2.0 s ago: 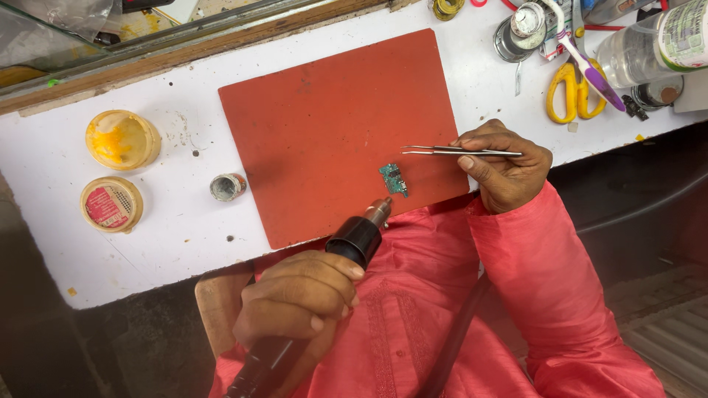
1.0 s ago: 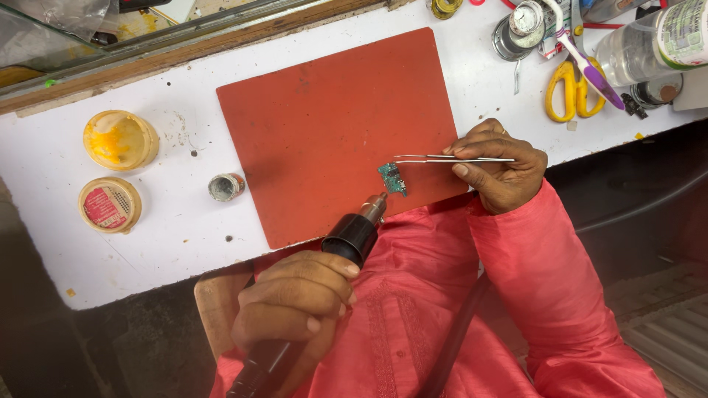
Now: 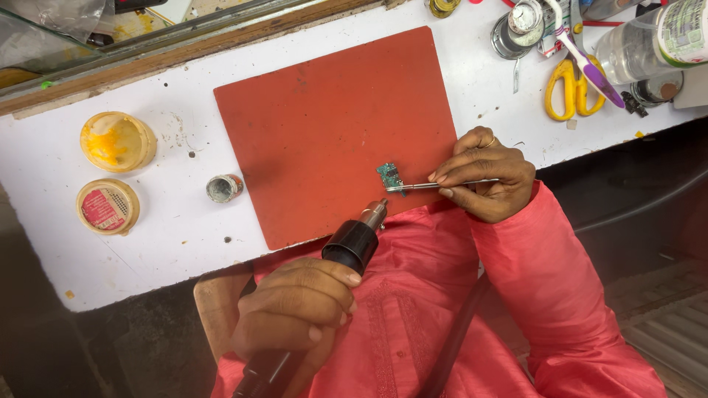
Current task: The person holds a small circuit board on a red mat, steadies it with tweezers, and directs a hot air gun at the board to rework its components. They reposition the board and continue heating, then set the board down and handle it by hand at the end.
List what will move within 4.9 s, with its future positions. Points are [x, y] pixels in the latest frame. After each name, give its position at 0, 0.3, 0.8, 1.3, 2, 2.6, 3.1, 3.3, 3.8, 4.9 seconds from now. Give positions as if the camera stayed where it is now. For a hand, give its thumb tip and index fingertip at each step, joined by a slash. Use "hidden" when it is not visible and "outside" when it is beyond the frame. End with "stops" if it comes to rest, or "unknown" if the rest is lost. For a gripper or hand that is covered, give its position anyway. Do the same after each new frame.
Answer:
left hand: [347, 326]/[310, 329] [351, 327]/[309, 330] [350, 326]/[307, 328] [354, 317]/[307, 326] [357, 314]/[310, 326] [357, 315]/[307, 327] [357, 315]/[307, 327] [358, 313]/[305, 326] [358, 309]/[305, 326] [355, 315]/[306, 331]

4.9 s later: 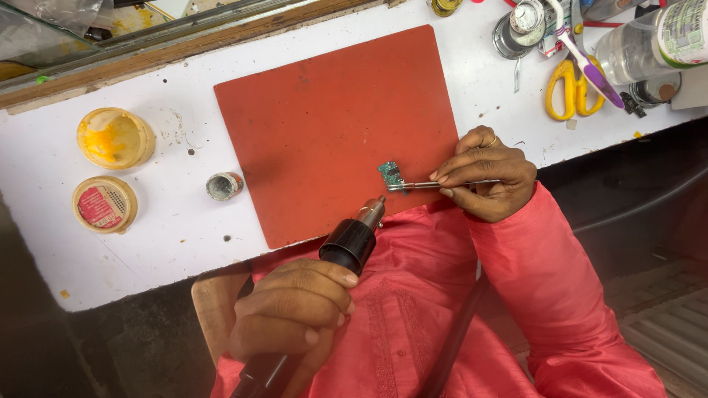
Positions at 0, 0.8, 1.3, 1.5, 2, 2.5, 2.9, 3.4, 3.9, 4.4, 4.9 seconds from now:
left hand: [356, 313]/[306, 330] [355, 320]/[307, 329] [360, 314]/[308, 328] [359, 314]/[306, 330] [356, 323]/[308, 331] [355, 318]/[305, 329] [353, 329]/[308, 332] [353, 329]/[306, 333] [350, 328]/[305, 330] stops

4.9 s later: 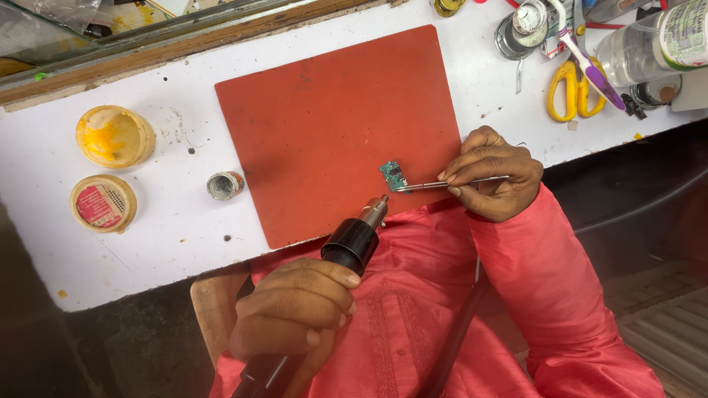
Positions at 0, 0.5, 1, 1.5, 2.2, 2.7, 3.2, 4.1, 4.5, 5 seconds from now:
left hand: [354, 325]/[306, 332] [352, 323]/[304, 332] [352, 326]/[308, 332] [350, 338]/[312, 335] [354, 316]/[308, 325] [359, 314]/[314, 327] [351, 308]/[301, 323] [352, 310]/[299, 323] [352, 313]/[307, 321] [338, 325]/[300, 327]

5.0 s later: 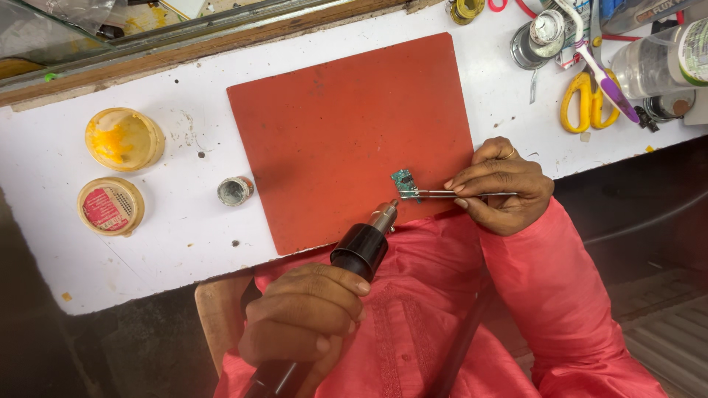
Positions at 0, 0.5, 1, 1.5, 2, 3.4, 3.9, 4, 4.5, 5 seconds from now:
left hand: [353, 339]/[315, 341] [355, 340]/[316, 339] [356, 337]/[314, 340] [353, 340]/[314, 343] [370, 332]/[320, 341] [353, 367]/[310, 345] [353, 364]/[310, 349] [354, 354]/[308, 344] [357, 344]/[313, 348] [357, 344]/[313, 345]

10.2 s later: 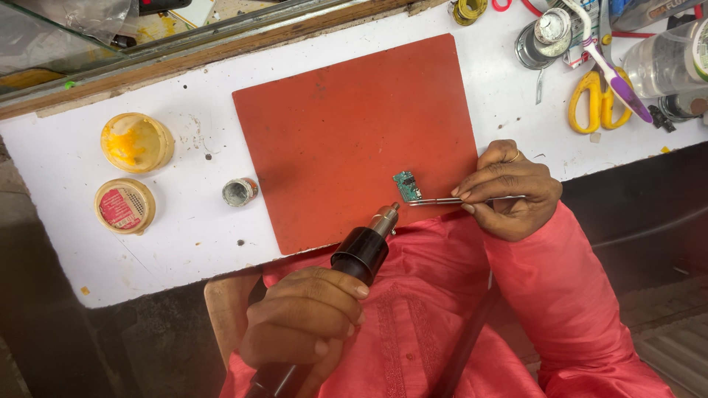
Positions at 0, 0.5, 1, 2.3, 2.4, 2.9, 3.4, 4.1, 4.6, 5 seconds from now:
left hand: [350, 344]/[314, 345] [350, 345]/[315, 345] [350, 342]/[315, 341] [364, 324]/[318, 332] [362, 324]/[315, 331] [357, 337]/[315, 335] [367, 342]/[319, 337] [374, 336]/[322, 337] [371, 314]/[319, 333] [367, 312]/[317, 326]

